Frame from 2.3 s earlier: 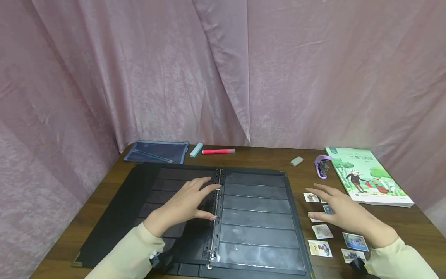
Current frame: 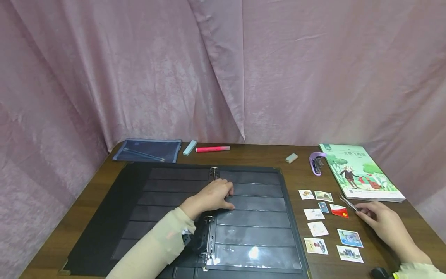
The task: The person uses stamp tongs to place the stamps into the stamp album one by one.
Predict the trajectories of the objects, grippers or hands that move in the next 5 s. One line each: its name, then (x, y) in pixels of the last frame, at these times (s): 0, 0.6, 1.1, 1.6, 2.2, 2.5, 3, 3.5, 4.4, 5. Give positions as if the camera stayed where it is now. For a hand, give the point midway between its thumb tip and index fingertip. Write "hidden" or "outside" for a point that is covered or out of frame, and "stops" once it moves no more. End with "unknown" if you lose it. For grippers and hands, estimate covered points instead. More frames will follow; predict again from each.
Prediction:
metal stamp tongs: (353, 206) (355, 206) (359, 202) (353, 193) (347, 188) (340, 187) (331, 189) (328, 192) (325, 191) (321, 198)
white stamp with orange figure: (306, 195) (306, 195) (306, 195) (306, 195) (306, 195) (306, 195) (306, 195) (306, 195) (306, 195) (299, 203)
right hand: (353, 210) (355, 210) (359, 206) (354, 195) (348, 190) (339, 188) (328, 189) (325, 191) (324, 192) (322, 197)

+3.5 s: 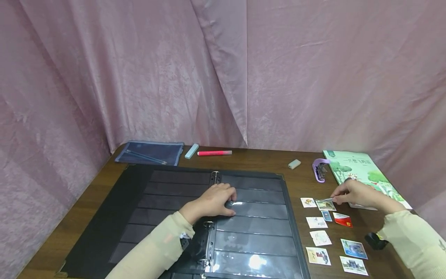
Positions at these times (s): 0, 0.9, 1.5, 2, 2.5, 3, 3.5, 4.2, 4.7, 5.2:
metal stamp tongs: (331, 200) (328, 199) (324, 206) (321, 207) (323, 205) (324, 197) (298, 191) (271, 188) (261, 192) (258, 196)
white stamp with orange figure: (308, 202) (308, 202) (301, 211) (300, 212) (303, 210) (302, 200) (278, 193) (252, 191) (242, 196) (239, 200)
right hand: (328, 198) (327, 199) (325, 205) (321, 206) (321, 203) (322, 196) (298, 190) (271, 189) (260, 192) (256, 195)

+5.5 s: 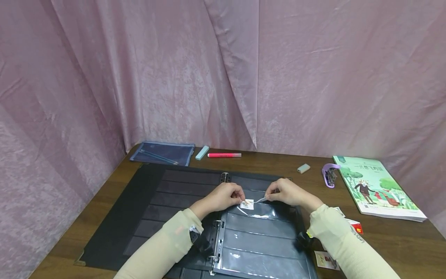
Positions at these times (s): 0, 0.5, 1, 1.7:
metal stamp tongs: (265, 199) (264, 202) (267, 199) (286, 189)
right hand: (264, 197) (264, 201) (268, 198) (286, 188)

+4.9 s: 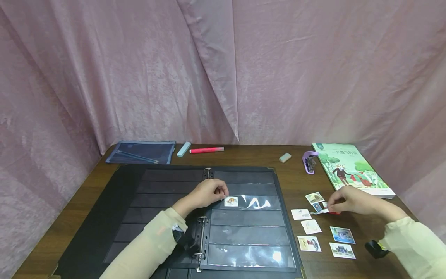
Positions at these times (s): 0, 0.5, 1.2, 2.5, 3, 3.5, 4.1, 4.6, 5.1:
metal stamp tongs: (325, 210) (321, 211) (317, 210) (315, 199) (313, 189) (297, 183) (278, 181) (270, 186) (269, 190)
white stamp with faint drawing: (301, 214) (297, 216) (297, 216) (295, 203) (291, 194) (277, 187) (258, 184) (252, 190) (251, 196)
pale square stamp: (311, 226) (311, 226) (311, 227) (304, 219) stops
right hand: (326, 209) (321, 210) (316, 208) (314, 198) (312, 190) (298, 183) (278, 181) (271, 185) (269, 189)

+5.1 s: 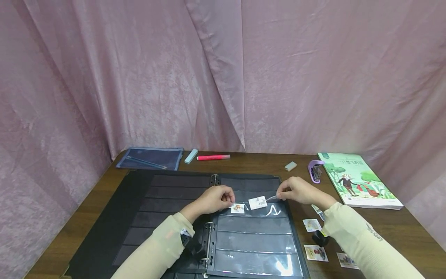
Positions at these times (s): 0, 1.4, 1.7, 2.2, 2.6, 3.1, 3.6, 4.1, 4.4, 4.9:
metal stamp tongs: (275, 197) (274, 197) (276, 198) (278, 197) (286, 192) (302, 192) (323, 199) (337, 207) (339, 209) (341, 211)
right hand: (275, 196) (275, 194) (277, 196) (279, 194) (287, 191) (304, 191) (324, 198) (336, 207) (339, 209) (341, 210)

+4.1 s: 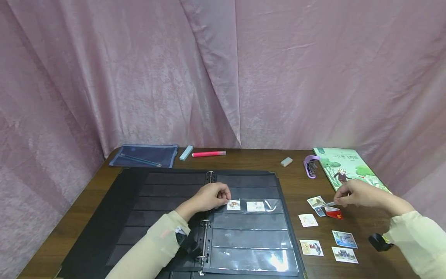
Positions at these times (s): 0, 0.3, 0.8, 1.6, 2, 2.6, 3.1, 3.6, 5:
metal stamp tongs: (332, 203) (334, 205) (336, 206) (337, 208) (338, 208) (331, 199) (315, 190) (297, 186) (283, 193)
small blue stamp: (319, 212) (319, 212) (320, 211) (319, 214) (321, 212) (311, 202) (297, 194) (281, 190) (269, 200)
right hand: (331, 202) (334, 204) (336, 206) (336, 208) (340, 206) (332, 198) (316, 190) (299, 185) (285, 190)

